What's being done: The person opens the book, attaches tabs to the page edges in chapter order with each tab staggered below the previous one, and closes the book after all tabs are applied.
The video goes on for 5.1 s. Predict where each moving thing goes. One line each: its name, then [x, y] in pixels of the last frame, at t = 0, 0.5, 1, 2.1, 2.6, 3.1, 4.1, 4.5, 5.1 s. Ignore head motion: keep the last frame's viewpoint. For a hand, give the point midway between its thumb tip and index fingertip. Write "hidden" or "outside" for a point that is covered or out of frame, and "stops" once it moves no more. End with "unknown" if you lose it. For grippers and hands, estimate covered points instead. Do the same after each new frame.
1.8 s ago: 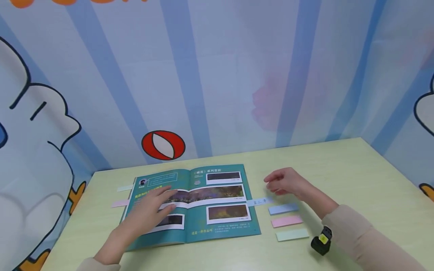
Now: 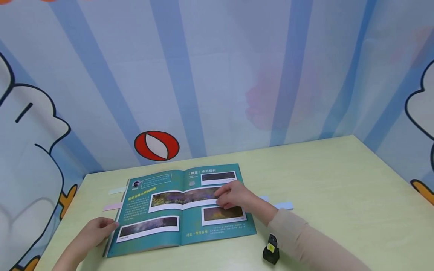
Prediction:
right hand: [214, 194] [202, 200] [190, 209] [181, 217] [181, 217] [176, 222] [164, 217] [154, 215] [138, 199]

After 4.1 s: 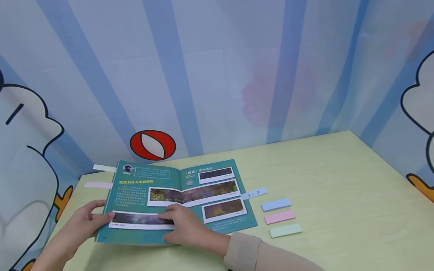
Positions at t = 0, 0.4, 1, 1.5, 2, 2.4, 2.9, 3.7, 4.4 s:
book with purple cover and teal pages: [180, 203] [180, 202] [181, 201] [182, 199] [182, 199] [183, 197] [187, 197] [194, 196] [203, 195]
left hand: [119, 201] [121, 198] [128, 193] [134, 190] [139, 191] [148, 191] [160, 190] [181, 192] [201, 191]
right hand: [165, 219] [155, 217] [137, 202] [135, 193] [135, 189] [140, 185] [150, 180] [170, 175] [192, 173]

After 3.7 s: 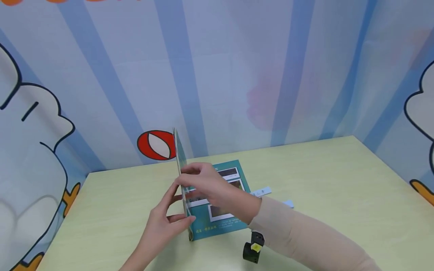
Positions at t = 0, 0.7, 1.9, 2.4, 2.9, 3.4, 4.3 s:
book with purple cover and teal pages: [201, 195] [209, 194] [218, 193] [221, 195] stops
left hand: [189, 191] [208, 190] [233, 199] [237, 206] [240, 211] [241, 214] [220, 210]
right hand: [179, 173] [200, 172] [233, 179] [242, 188] [246, 190] [251, 187] [232, 203]

